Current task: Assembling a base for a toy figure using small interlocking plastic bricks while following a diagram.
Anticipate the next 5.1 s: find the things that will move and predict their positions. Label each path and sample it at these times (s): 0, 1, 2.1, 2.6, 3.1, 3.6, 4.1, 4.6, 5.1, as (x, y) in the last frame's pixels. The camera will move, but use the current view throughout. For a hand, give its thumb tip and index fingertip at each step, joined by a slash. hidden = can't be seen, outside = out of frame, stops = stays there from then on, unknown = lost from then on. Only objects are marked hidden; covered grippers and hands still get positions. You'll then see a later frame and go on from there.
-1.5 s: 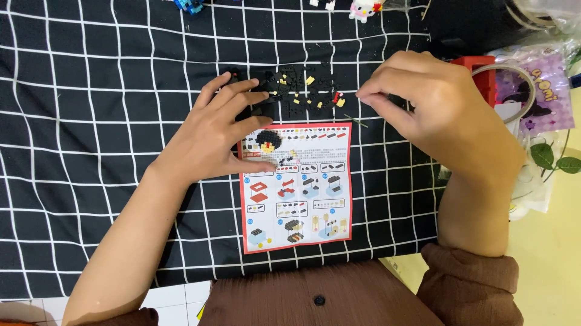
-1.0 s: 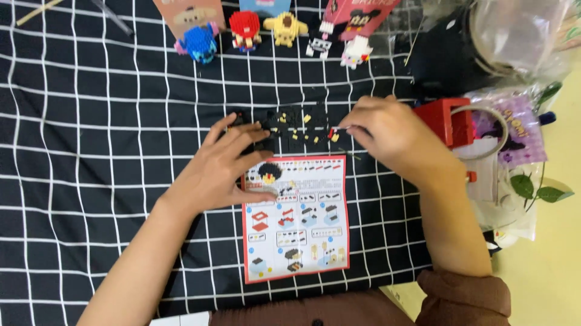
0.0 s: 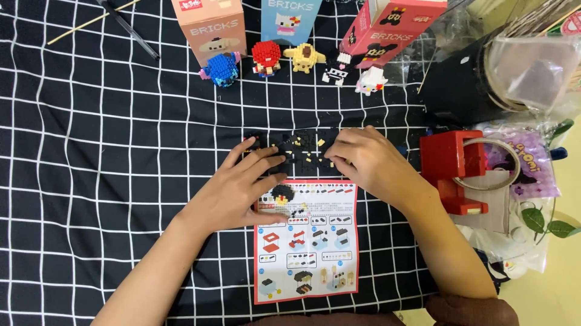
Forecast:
tiny tan brick: (320, 160) (310, 205) (303, 209) (303, 209) (303, 209) (303, 209) hidden hidden hidden
small tan brick: (309, 159) (309, 159) (309, 159) (310, 158) (311, 157) (321, 208) (317, 209) (312, 210) (307, 211)
right hand: (334, 160)/(327, 159) (312, 205)/(328, 216) (352, 143)/(346, 142) (312, 162)/(306, 160) (320, 160)/(318, 158) (325, 210)/(331, 221) (339, 201)/(343, 213) (339, 201)/(341, 219) (351, 154)/(341, 148)

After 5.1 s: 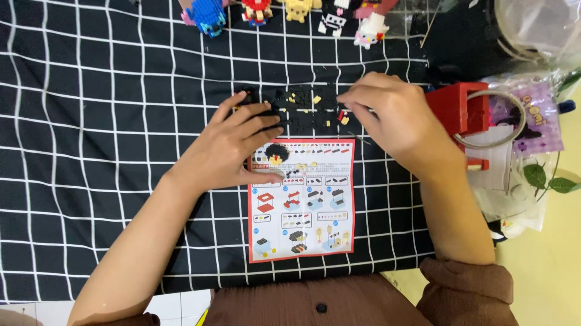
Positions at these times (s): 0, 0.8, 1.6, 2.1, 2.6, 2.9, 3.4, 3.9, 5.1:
wide tan brick: (345, 120) (345, 120) (345, 120) (345, 120) (345, 120) (345, 120) (345, 120) (343, 122) (326, 154)
left hand: (283, 180)/(282, 131) (284, 177)/(280, 112) (284, 181)/(277, 121) (281, 173)/(277, 119) (283, 171)/(277, 117) (282, 171)/(276, 118) (281, 171)/(277, 117) (251, 116)/(255, 97) (273, 164)/(281, 144)
right hand: (349, 105)/(339, 100) (297, 103)/(286, 97) (306, 97)/(306, 97) (296, 104)/(295, 106) (327, 154)/(331, 159) (328, 150)/(325, 156) (363, 103)/(358, 108) (349, 119)/(344, 123) (331, 154)/(323, 153)

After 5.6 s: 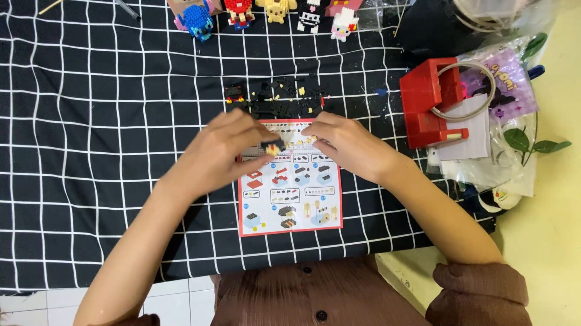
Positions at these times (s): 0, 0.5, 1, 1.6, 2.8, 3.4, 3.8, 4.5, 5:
partly built black, tan and red brick figure head: (273, 147) (285, 178) (297, 176) (293, 165) (303, 169) (304, 172) stops
left hand: (273, 158)/(275, 143) (287, 192)/(287, 170) (297, 188)/(300, 166) (289, 180)/(292, 163) (306, 242)/(304, 206) (285, 195)/(291, 180) (282, 197)/(295, 183) stops
right hand: (316, 143)/(305, 138) (318, 144)/(305, 138) (318, 143)/(311, 142) (311, 170)/(294, 148) (317, 178)/(302, 162) (310, 178)/(302, 167) stops

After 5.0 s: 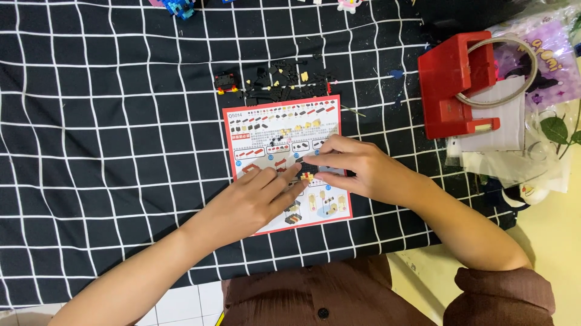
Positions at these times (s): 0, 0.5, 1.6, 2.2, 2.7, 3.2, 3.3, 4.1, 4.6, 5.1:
right hand: (317, 176)/(308, 162) (324, 148)/(316, 143) (323, 169)/(322, 168) (313, 179)/(319, 181) (311, 182)/(316, 183) (309, 183)/(317, 185) (310, 185)/(315, 185) (321, 184)/(321, 186) (322, 192)/(323, 189) (331, 195)/(330, 196)

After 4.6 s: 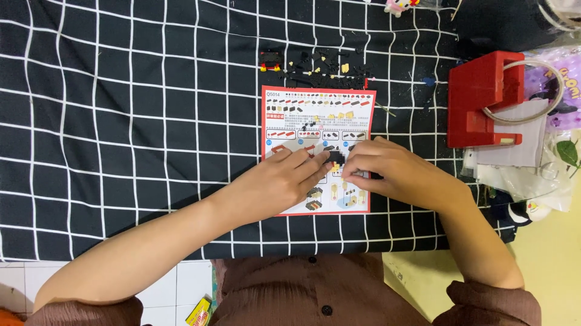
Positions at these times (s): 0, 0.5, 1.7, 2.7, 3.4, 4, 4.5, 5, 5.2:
right hand: (346, 182)/(347, 179) (356, 186)/(356, 186) (341, 173)/(341, 170) (343, 172)/(343, 171) (345, 171)/(342, 169) (340, 173)/(342, 170) (338, 171)/(341, 170) (347, 177)/(345, 175) (350, 175)/(344, 175)

